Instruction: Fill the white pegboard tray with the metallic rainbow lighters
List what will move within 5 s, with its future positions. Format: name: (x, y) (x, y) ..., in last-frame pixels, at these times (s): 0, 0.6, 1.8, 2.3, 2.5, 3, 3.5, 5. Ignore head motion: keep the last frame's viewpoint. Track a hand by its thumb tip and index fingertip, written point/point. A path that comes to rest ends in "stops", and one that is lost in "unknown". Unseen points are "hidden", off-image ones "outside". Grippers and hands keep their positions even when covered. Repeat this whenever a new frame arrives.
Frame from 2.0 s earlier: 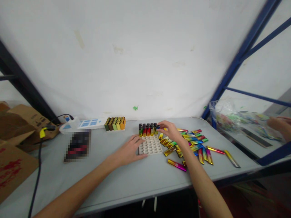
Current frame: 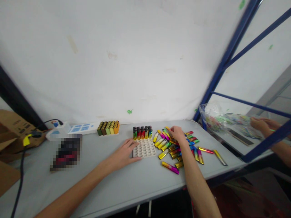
red and gold metallic lighter: (170, 130) (151, 128) (135, 136) stops
green and gold metallic lighter: hidden hidden (174, 136) (168, 132) (167, 130) (152, 131) (139, 136) (140, 134)
right hand: (169, 129)/(170, 129) (150, 131)/(150, 127) (137, 136)/(132, 130) (166, 131)/(167, 128) (166, 131)/(165, 130) (152, 131)/(151, 125) (142, 136)/(142, 132) (166, 135)/(166, 134)

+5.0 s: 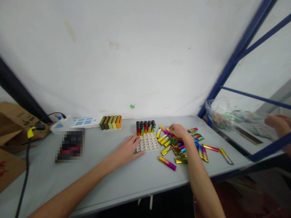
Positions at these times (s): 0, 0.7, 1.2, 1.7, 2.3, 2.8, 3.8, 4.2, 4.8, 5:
magenta and gold metallic lighter: (169, 130) (159, 124) (154, 128) (148, 130) (149, 129) (146, 130) stops
right hand: (169, 131)/(169, 130) (158, 125)/(157, 123) (154, 130)/(154, 124) (148, 134)/(147, 127) (149, 130)/(148, 126) (144, 131)/(149, 128) (139, 132)/(145, 120) (146, 131)/(144, 122) (148, 128)/(149, 118) (162, 124)/(163, 122)

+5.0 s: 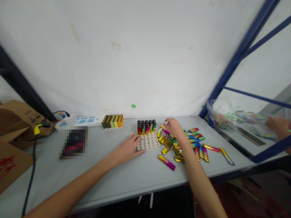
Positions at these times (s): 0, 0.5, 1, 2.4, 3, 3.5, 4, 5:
magenta and gold metallic lighter: (165, 130) (164, 120) (155, 127) (151, 129) stops
silver and gold metallic lighter: (159, 133) (159, 133) (159, 133) hidden (159, 132) (160, 124) (161, 124) (155, 128)
right hand: (163, 123)/(163, 122) (161, 120)/(159, 119) (153, 129)/(154, 128) (153, 126)/(153, 121) (160, 128)/(162, 127) (160, 125)/(159, 119) (160, 120)/(157, 118) (156, 127)/(155, 125)

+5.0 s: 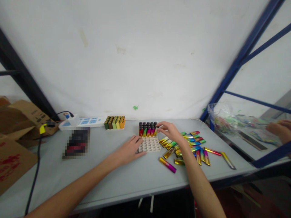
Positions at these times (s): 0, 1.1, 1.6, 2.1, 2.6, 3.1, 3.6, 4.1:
silver and gold metallic lighter: (164, 140) (164, 140) (163, 131) (159, 123) (143, 133) (140, 134) (141, 131) (141, 131)
magenta and gold metallic lighter: hidden hidden hidden hidden (171, 135) (171, 135) (171, 135) (165, 127)
right hand: (158, 129)/(156, 127) (162, 137)/(168, 134) (163, 131)/(162, 130) (158, 126)/(158, 122) (146, 133)/(146, 129) (142, 135)/(139, 131) (170, 126)/(171, 124) (164, 127)/(163, 126)

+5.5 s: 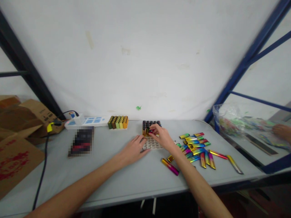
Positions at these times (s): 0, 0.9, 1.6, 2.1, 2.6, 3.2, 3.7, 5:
green and gold metallic lighter: (184, 136) (184, 136) (177, 132) (165, 127) (157, 130) (155, 137) (157, 140) (156, 131)
right hand: (150, 134)/(149, 129) (162, 124)/(160, 122) (174, 132)/(176, 127) (163, 129)/(164, 124) (158, 131)/(155, 125) (155, 132)/(152, 132) (161, 142)/(158, 139) (153, 129)/(158, 130)

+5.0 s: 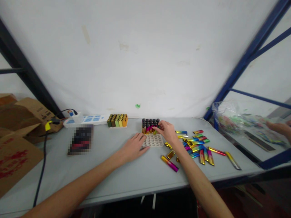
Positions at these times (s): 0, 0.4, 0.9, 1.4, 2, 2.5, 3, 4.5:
blue and gold metallic lighter: (181, 132) (181, 132) (181, 132) (177, 132) (169, 132) (164, 127) (157, 128) (156, 129)
right hand: (153, 127)/(157, 127) (150, 127)/(154, 127) (160, 122)/(162, 122) (173, 130)/(178, 129) (169, 133)/(171, 131) (161, 128)/(161, 127) (157, 130)/(157, 127) (168, 125)/(169, 126)

